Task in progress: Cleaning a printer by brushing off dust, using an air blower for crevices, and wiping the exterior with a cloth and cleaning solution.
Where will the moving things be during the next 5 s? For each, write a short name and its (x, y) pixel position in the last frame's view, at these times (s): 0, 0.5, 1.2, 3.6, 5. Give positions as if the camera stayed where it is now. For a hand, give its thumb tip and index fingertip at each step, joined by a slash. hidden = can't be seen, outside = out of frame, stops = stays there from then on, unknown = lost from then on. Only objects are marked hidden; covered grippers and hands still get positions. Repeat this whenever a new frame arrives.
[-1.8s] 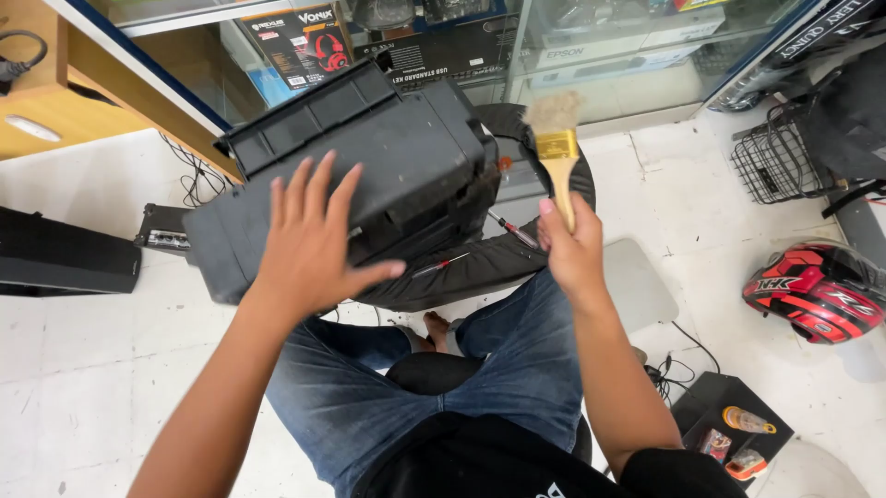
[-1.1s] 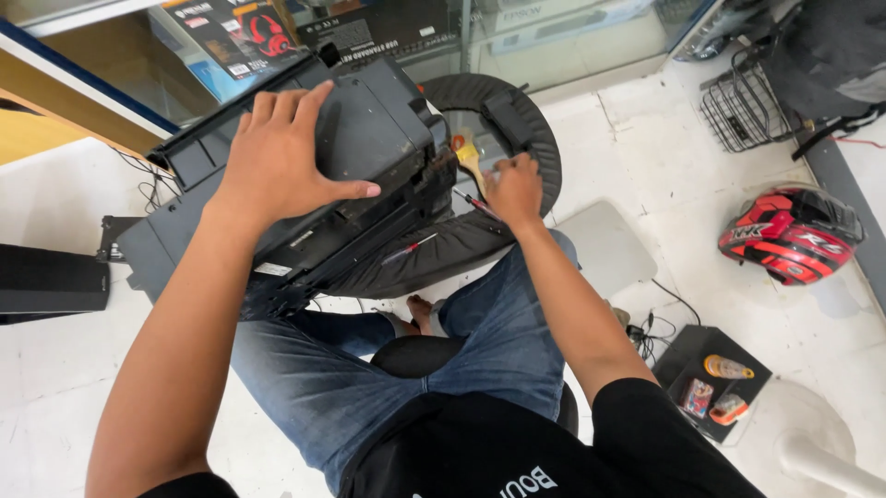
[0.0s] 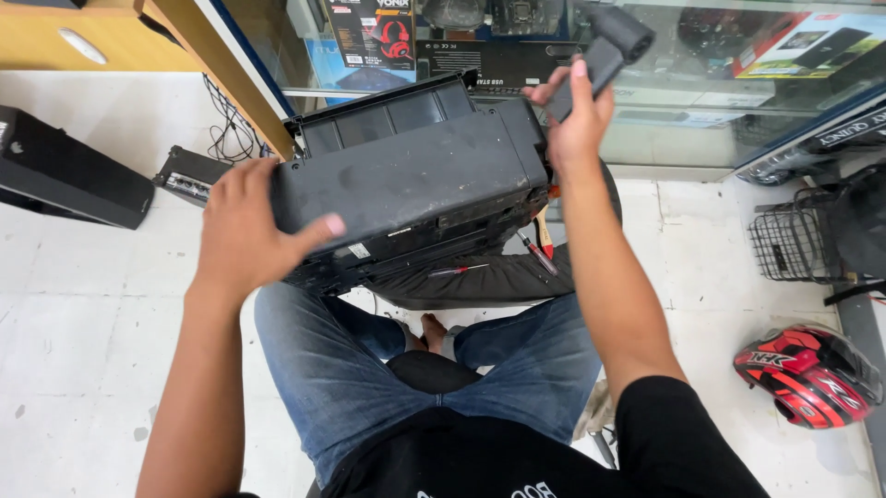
black printer: (408, 187) (407, 204) (373, 200) (341, 189) (303, 240)
black handheld air blower: (599, 58) (595, 97) (574, 104) hidden (393, 333)
left hand: (340, 223)/(277, 159) (356, 277)/(293, 159) (237, 189)/(243, 150) (306, 257)/(285, 246) (262, 264)/(269, 234)
right hand: (578, 67)/(575, 57) (606, 105)/(572, 96) (579, 111)/(575, 94) unknown

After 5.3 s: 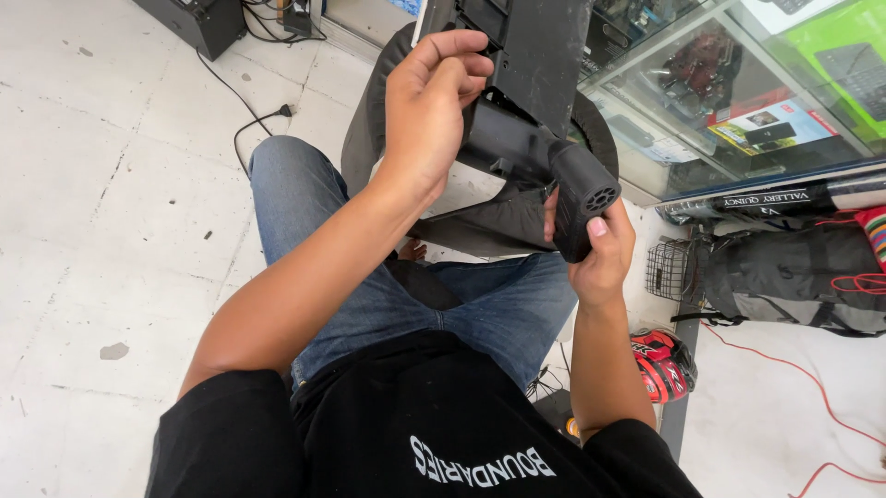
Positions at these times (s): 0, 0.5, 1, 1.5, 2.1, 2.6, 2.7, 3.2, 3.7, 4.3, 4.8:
black printer: (519, 76) (521, 67) (525, 66) (528, 62) (527, 57) (526, 43) (525, 46) (529, 41) (532, 40) (532, 57) (534, 55)
black handheld air blower: (579, 194) (553, 184) (544, 179) (541, 177) (556, 188) (531, 183) (535, 185) (539, 181) (607, 180) (531, 243) (508, 235)
right hand: (592, 222)/(568, 189) (567, 214)/(549, 184) (560, 213)/(544, 171) (557, 216)/(548, 171) (572, 223)/(563, 182) (541, 216)/(546, 175) (545, 219)/(553, 177) (553, 214)/(554, 171) (612, 202)/(590, 178) (523, 279)/(542, 223) (495, 269)/(520, 219)

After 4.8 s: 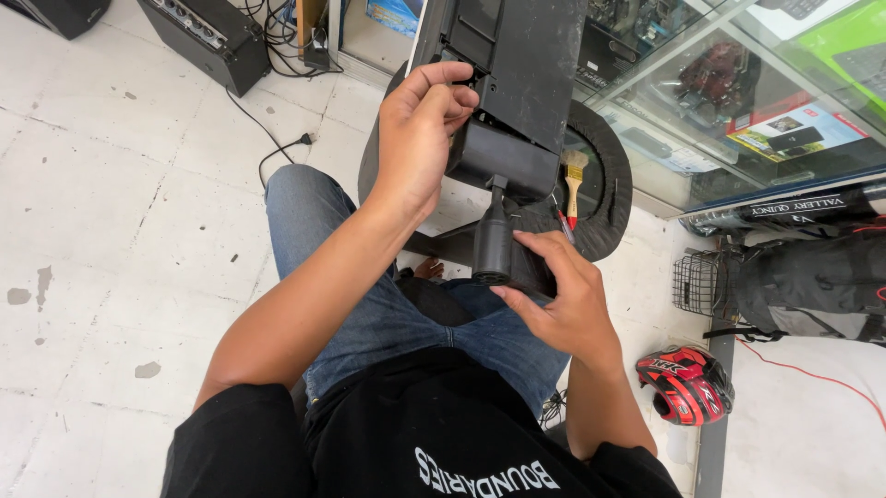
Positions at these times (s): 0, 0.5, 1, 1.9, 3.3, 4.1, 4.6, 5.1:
black printer: (519, 83) (519, 84) (516, 84) (515, 83) (507, 59) (527, 52) (530, 49) (500, 52)
black handheld air blower: (504, 253) (493, 255) (494, 250) (555, 252) (554, 190) (605, 213) (555, 199) outside
left hand: (448, 103)/(473, 75) (448, 102)/(472, 75) (445, 99)/(470, 76) (444, 99)/(467, 75) (449, 103)/(470, 76) (447, 108)/(464, 76) (452, 107)/(453, 66) (439, 106)/(431, 77)
right hand: (493, 287)/(516, 237) (483, 286)/(507, 238) (485, 275)/(507, 230) (552, 290)/(560, 240) (547, 226)/(544, 194) (629, 224)/(604, 208) (561, 212)/(547, 192) outside/(562, 5)

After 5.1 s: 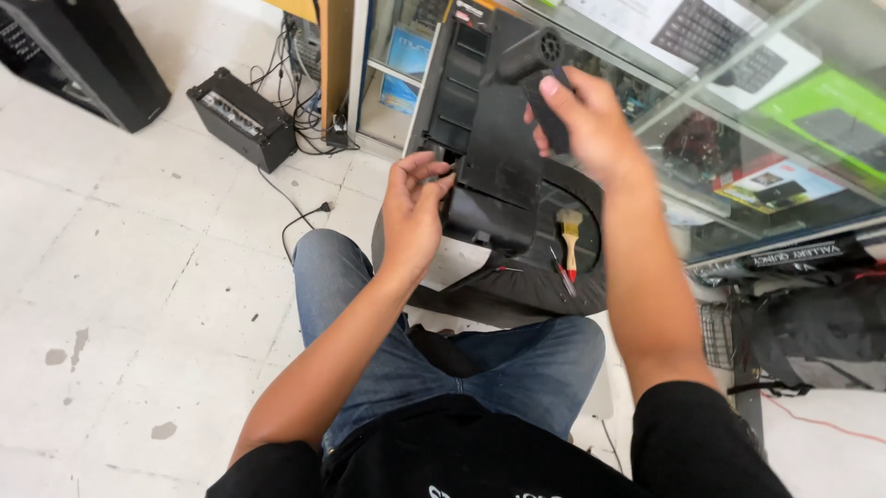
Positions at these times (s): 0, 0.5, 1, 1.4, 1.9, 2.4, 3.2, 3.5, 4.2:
black printer: (487, 138) (484, 131) (484, 121) (498, 117) (502, 127) (509, 164) (457, 206) (477, 200) (536, 132)
black handheld air blower: (540, 80) (507, 35) outside (598, 81) (611, 157) (614, 167) (559, 171) (581, 179) (682, 117)
left hand: (440, 181)/(433, 159) (435, 173)/(441, 154) (437, 171)/(438, 157) (461, 176)/(467, 160) (521, 226)/(503, 155) (490, 268)/(481, 195) (468, 325)/(390, 233) (526, 246)/(458, 126) (547, 219)/(450, 118)
right hand: (541, 90)/(534, 102) (516, 9)/(513, 32) outside/(518, 9) (609, 77)/(595, 88) (633, 165)/(593, 148) (617, 165)/(598, 154) (557, 162)/(545, 160) (571, 174)/(570, 170) (657, 108)/(659, 100)

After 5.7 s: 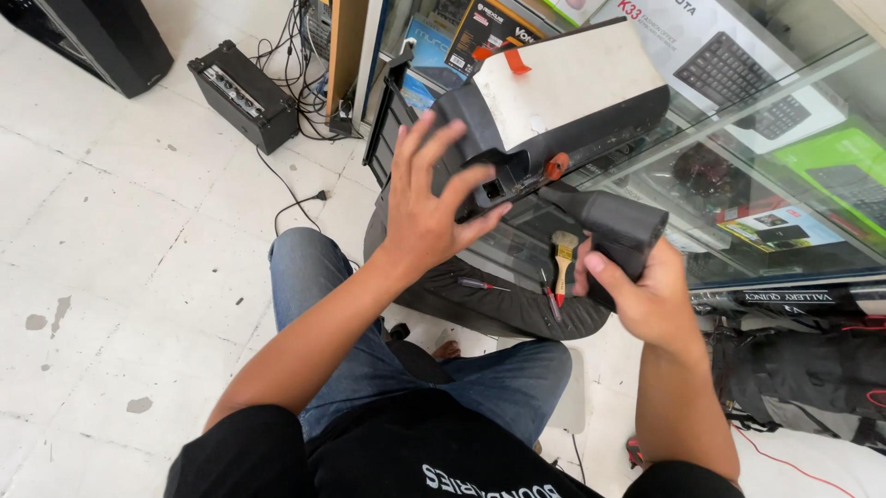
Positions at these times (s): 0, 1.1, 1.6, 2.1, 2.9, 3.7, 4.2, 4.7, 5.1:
black printer: (519, 138) (568, 166) (570, 164) (550, 182) (539, 177) (543, 164) (541, 164) (565, 174) (565, 174)
black handheld air blower: (616, 238) (593, 247) (575, 244) (581, 254) (595, 244) (607, 250) (611, 258) (604, 257) (598, 245)
left hand: (508, 200)/(486, 162) (500, 206)/(488, 193) (509, 192)/(500, 186) (474, 162)/(463, 165) (496, 209)/(490, 188) (484, 174)/(478, 160) (493, 158)/(486, 167) (451, 136)/(430, 134) (466, 213)/(470, 173)
right hand: (588, 261)/(581, 264) (601, 248)/(572, 233) (599, 260)/(566, 221) (610, 268)/(562, 242) (623, 252)/(574, 231) (636, 260)/(587, 240) (642, 271)/(589, 246) (630, 272)/(583, 254) (623, 258)/(579, 239)

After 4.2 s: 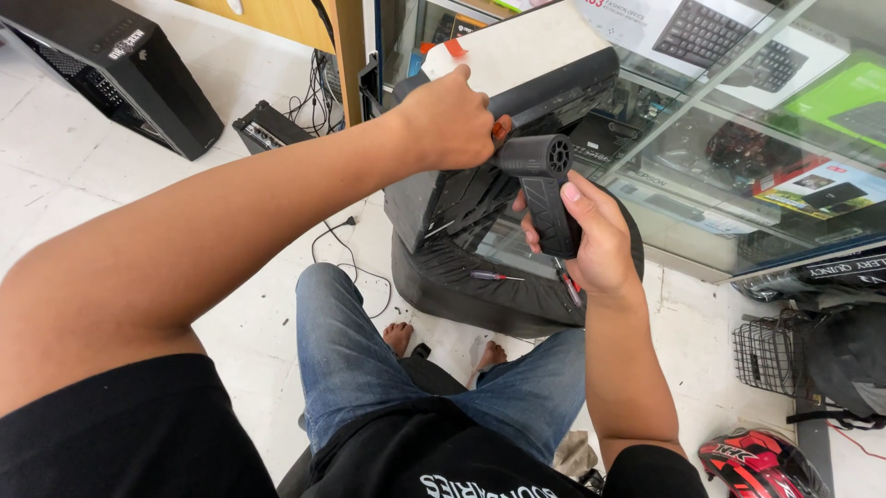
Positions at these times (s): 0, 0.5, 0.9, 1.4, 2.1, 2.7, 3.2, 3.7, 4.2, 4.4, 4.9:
black printer: (487, 125) (492, 119) (492, 119) (496, 119) (496, 117) (490, 117) (488, 119) (485, 114) (471, 117) (466, 118) (463, 130)
black handheld air blower: (543, 184) (541, 187) (535, 178) (502, 226) (523, 205) (544, 214) (520, 205) (524, 183) (511, 133) (496, 150) (475, 227)
left hand: (455, 132)/(452, 143) (403, 112)/(388, 114) (428, 176)/(431, 144) (440, 178)/(440, 156) (453, 176)/(457, 140) (462, 157)/(456, 158) (474, 150)/(443, 68) (456, 125)/(451, 104) (446, 132)/(416, 72) (450, 182)/(439, 125) (445, 210)/(392, 166)
right hand: (566, 186)/(527, 180) (562, 193)/(527, 191) (555, 182)/(522, 178) (526, 236)/(500, 207) (542, 220)/(520, 187) (561, 233)/(543, 189) (537, 219)/(509, 196) (540, 197)/(513, 167) (539, 136)/(512, 121) (525, 150)/(494, 134) (492, 237)/(470, 215)

